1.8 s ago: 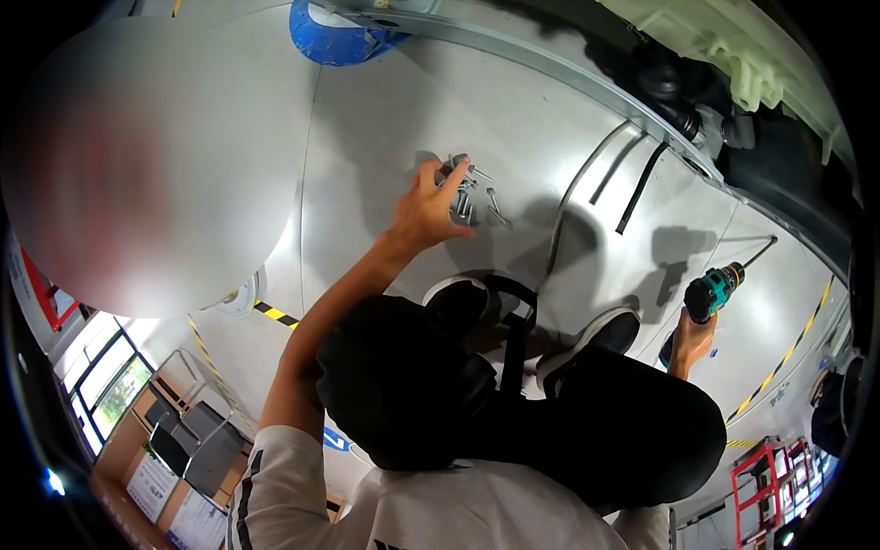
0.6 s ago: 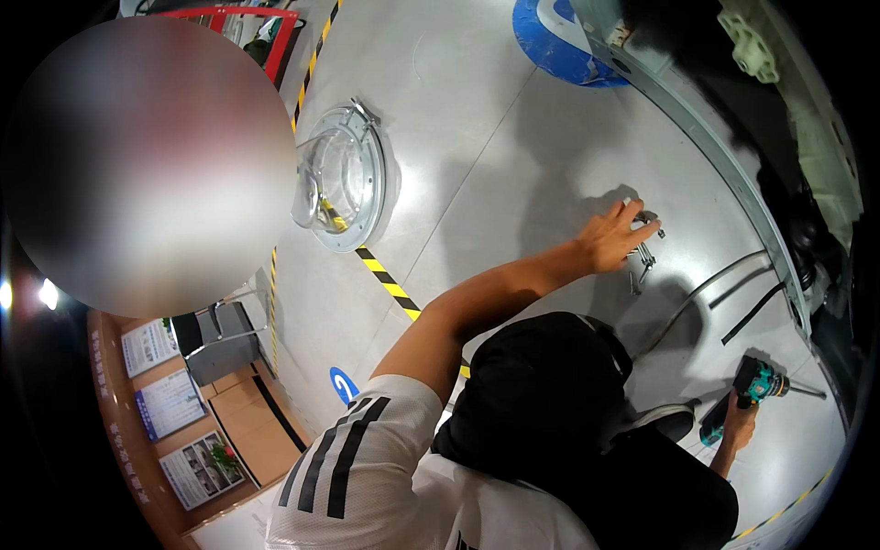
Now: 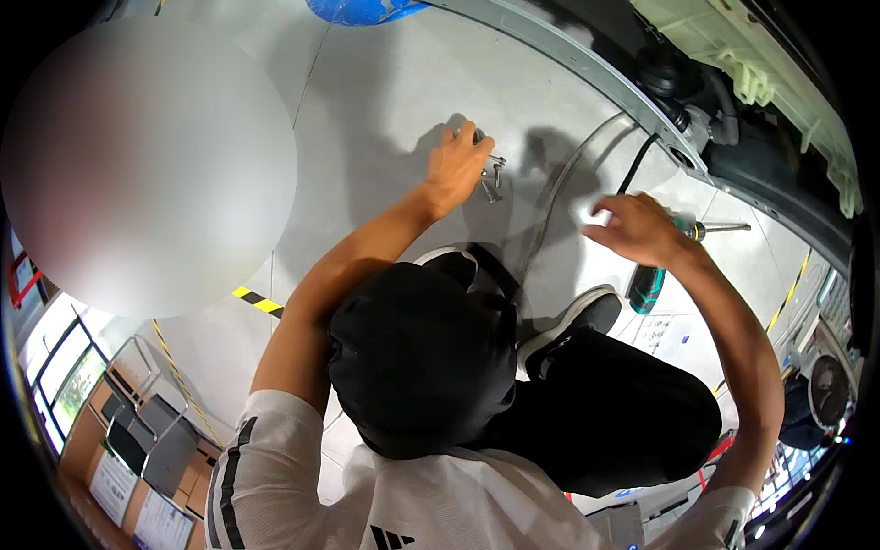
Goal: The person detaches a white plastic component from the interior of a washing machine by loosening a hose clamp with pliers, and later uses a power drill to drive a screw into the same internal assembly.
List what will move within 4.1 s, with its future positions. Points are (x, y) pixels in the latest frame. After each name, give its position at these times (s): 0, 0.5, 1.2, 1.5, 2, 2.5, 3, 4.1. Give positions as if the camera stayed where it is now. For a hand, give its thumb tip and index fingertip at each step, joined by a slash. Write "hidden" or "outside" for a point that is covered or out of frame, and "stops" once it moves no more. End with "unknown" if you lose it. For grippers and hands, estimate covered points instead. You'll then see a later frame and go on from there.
bunch of metal screws: (485, 162) (460, 158) (423, 170) (414, 154) (388, 154) (462, 117) (496, 138) (527, 212)
left hand: (471, 165)/(484, 147) (455, 162)/(463, 156) (424, 159)/(422, 150) (412, 143)/(410, 135) (386, 146)/(388, 136) (477, 98)/(483, 91) (494, 137)/(504, 127) (514, 151)/(518, 109)
right hand: (589, 230)/(600, 214) (490, 190)/(497, 151) (476, 187)/(476, 179) (495, 166)/(488, 171) (460, 169)/(458, 164) (463, 125)/(448, 142) (521, 109)/(500, 114) (523, 181)/(513, 192)

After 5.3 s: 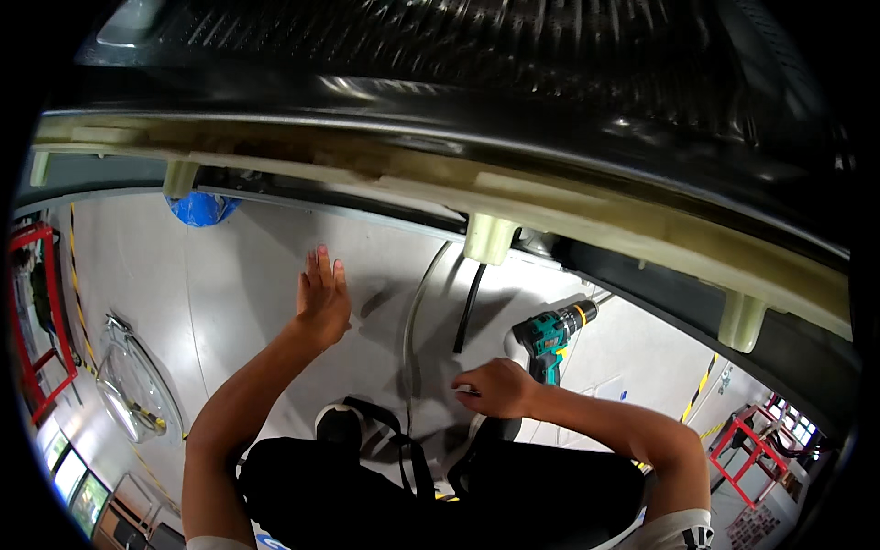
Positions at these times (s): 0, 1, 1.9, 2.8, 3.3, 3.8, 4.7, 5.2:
left hand: (347, 325)/(333, 264) (364, 308)/(356, 257) (365, 328)/(358, 254) (358, 314)/(362, 267) (455, 327)/(464, 306) (468, 287)/(489, 260) (425, 274)/(435, 258) (435, 201)/(423, 181)
right hand: (462, 400)/(461, 390) (474, 411)/(474, 421) (473, 412)/(469, 417) (475, 410)/(469, 414) stops

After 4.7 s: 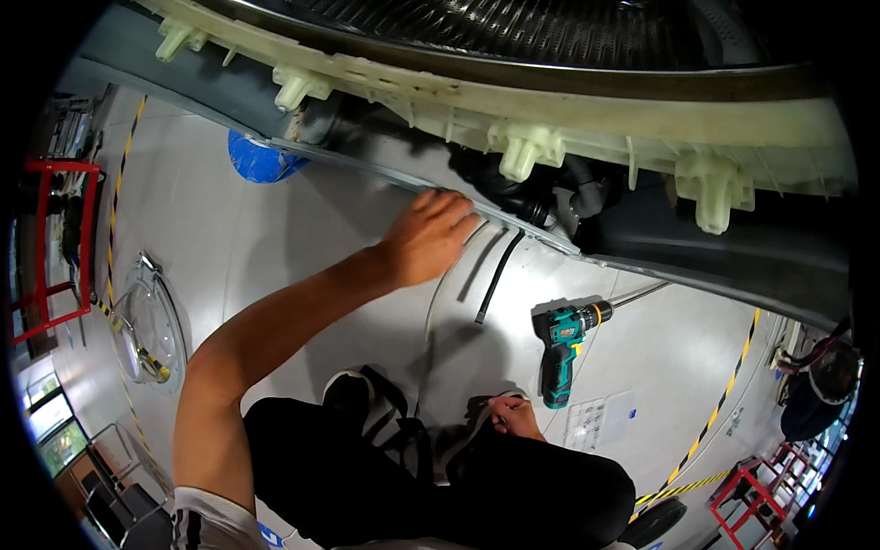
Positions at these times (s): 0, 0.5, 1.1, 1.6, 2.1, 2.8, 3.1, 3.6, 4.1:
bunch of metal screws: hidden hidden hidden hidden hidden (508, 451) (495, 514) outside (495, 525)
left hand: (457, 240)/(468, 225) (472, 191)/(463, 176) (505, 227)/(477, 226) (499, 158)/(494, 151) (500, 175)/(499, 164) (496, 333)/(510, 333) (466, 363)/(473, 352) (474, 356)/(484, 349) (455, 363)/(473, 337)
right hand: (491, 402)/(485, 404) (489, 403)/(482, 408) (488, 406)/(483, 411) (487, 403)/(480, 407) (483, 402)/(477, 406) (540, 438)/(528, 444) (530, 512)/(516, 510) outside/(517, 549) (528, 529)/(515, 526)

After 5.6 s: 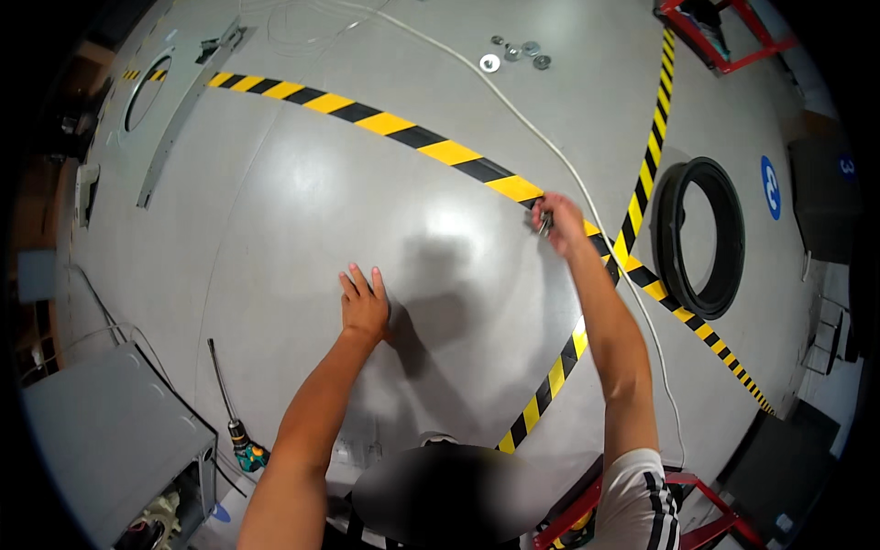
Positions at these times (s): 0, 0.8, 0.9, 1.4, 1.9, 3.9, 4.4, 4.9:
bunch of metal screws: (546, 221) (525, 97) (524, 91) (525, 89) (529, 91) hidden hidden hidden
left hand: (391, 339)/(370, 269) (374, 322)/(368, 282) (374, 322)/(368, 283) (375, 317)/(369, 283) (373, 310)/(368, 279) (280, 460)/(275, 464) (275, 522)/(269, 514) outside
right hand: (540, 205)/(538, 198) (523, 101)/(523, 93) (521, 95)/(519, 87) (520, 94)/(522, 70) (546, 121)/(561, 108) (303, 446)/(297, 432) (227, 531)/(217, 519) (277, 495)/(268, 478)

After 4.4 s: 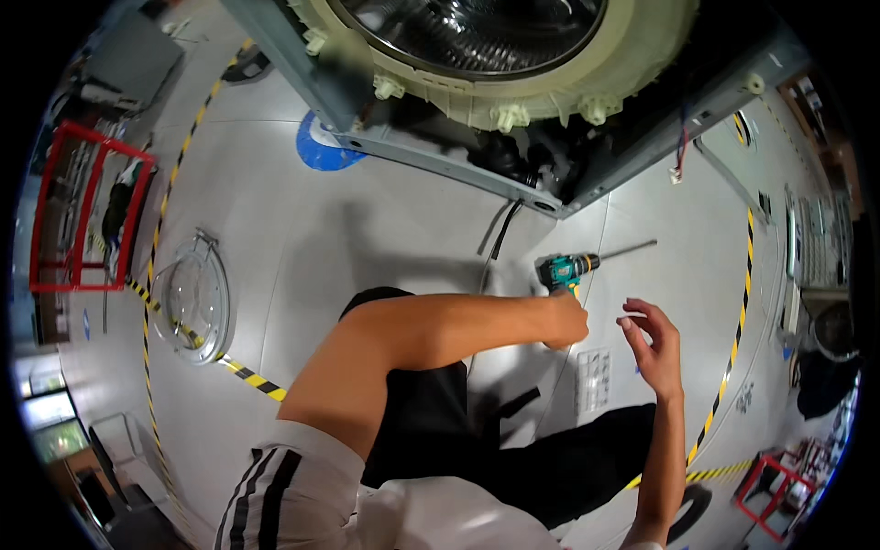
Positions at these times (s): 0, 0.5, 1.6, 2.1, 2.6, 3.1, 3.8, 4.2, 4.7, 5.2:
clear plastic compartment box: (602, 379) (602, 379) (640, 373) (656, 375) stops
left hand: (559, 349)/(556, 334) (429, 410)/(434, 413) (500, 388)/(489, 373) (505, 369)/(502, 366) (479, 425)/(478, 425) (344, 531)/(394, 500) unknown
right hand: (626, 324)/(631, 305) (614, 359)/(628, 348) (619, 384)/(621, 388) (630, 334)/(636, 330) (590, 343)/(596, 325) (583, 430)/(599, 391) (317, 348)/(372, 312) (384, 88)/(393, 126) unknown

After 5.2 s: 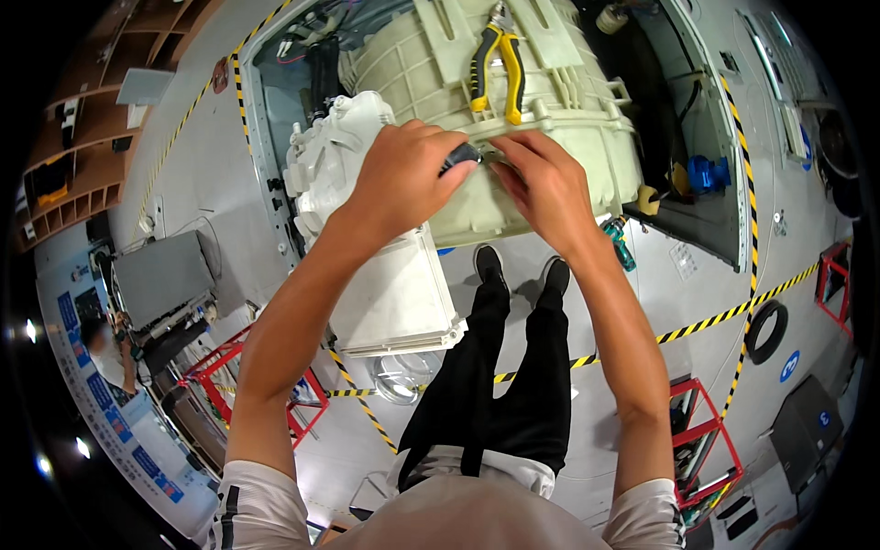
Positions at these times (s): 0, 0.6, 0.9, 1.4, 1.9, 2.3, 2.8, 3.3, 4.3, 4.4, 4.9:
yellow and black pliers: (498, 55) (498, 55) (498, 55) (498, 55) (498, 55) (498, 55) (498, 55) (575, 59) (582, 247) (586, 253) (591, 219)
left hand: (470, 172)/(464, 140) (460, 169)/(458, 150) (441, 156)/(442, 136) (424, 207)/(423, 172) (458, 174)/(453, 148) (468, 171)/(463, 146) (471, 170)/(465, 149) (474, 172)/(465, 154) (570, 265)/(537, 215) (571, 270)/(542, 225) (525, 253)/(510, 216)
right hand: (506, 166)/(499, 145) (501, 160)/(491, 150) (498, 160)/(492, 150) (500, 161)/(492, 149) (501, 160)/(493, 150) (502, 159)/(496, 147) (464, 86)/(531, 52) (570, 74)/(558, 71) (617, 331)/(565, 292) (621, 335)/(567, 296) (646, 286)/(583, 204)

